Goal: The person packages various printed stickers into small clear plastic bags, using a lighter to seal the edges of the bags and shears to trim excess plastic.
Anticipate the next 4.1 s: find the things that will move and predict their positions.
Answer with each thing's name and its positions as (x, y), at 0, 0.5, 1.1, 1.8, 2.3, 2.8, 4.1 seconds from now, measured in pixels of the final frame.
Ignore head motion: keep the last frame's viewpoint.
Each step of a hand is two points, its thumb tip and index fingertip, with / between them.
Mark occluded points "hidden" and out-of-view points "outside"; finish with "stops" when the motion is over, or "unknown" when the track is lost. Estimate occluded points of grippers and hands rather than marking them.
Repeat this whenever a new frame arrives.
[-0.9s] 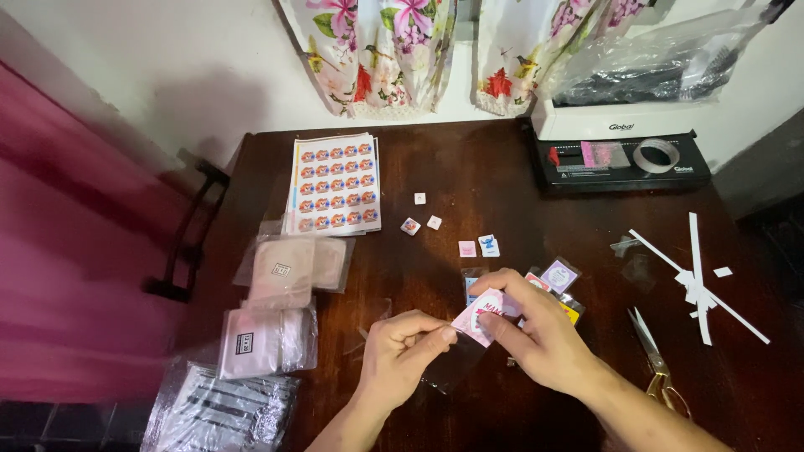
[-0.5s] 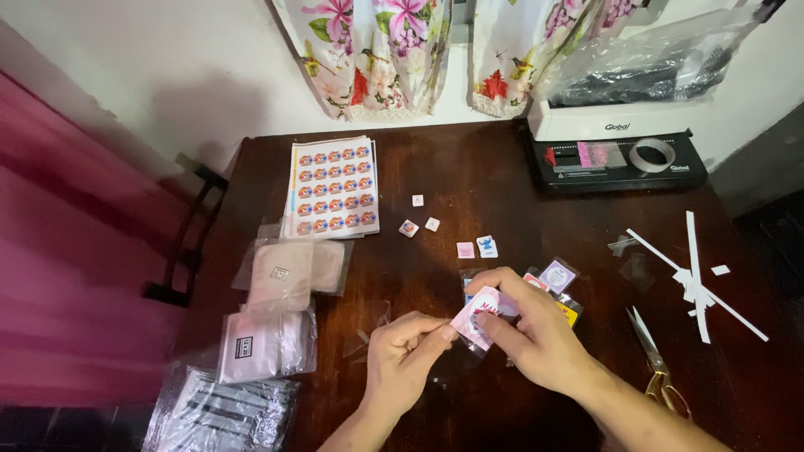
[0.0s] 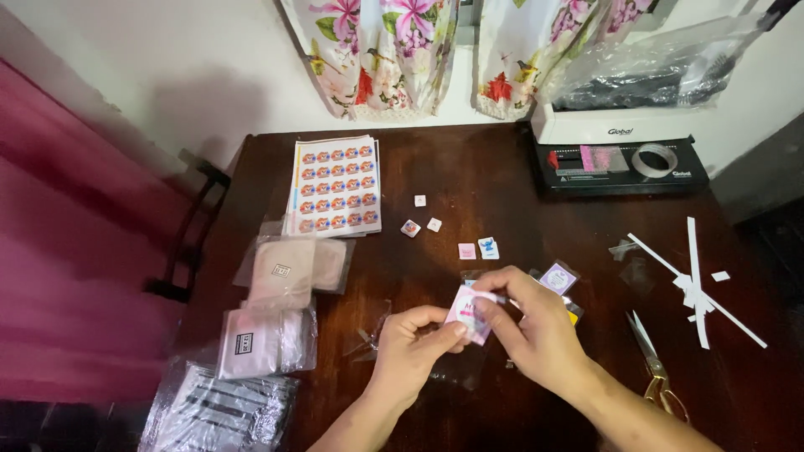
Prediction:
pink MAMÁ sticker: (471, 314) (458, 338) (460, 341) (467, 330) (474, 321) (472, 316) (451, 320)
small clear plastic bag: (460, 350) (456, 344) (458, 343) (467, 331) (474, 325) (473, 319) (452, 319)
left hand: (460, 326)/(464, 323) (458, 306)/(466, 302) (449, 319)/(457, 318) (449, 315)/(450, 309) (454, 325)/(458, 303) (457, 321)/(453, 308) (441, 306)/(436, 299)
right hand: (481, 307)/(480, 289) (472, 327)/(472, 311) (475, 321)/(473, 314) (479, 327)/(478, 305) (487, 319)/(486, 295) (488, 320)/(490, 303) (498, 310)/(502, 298)

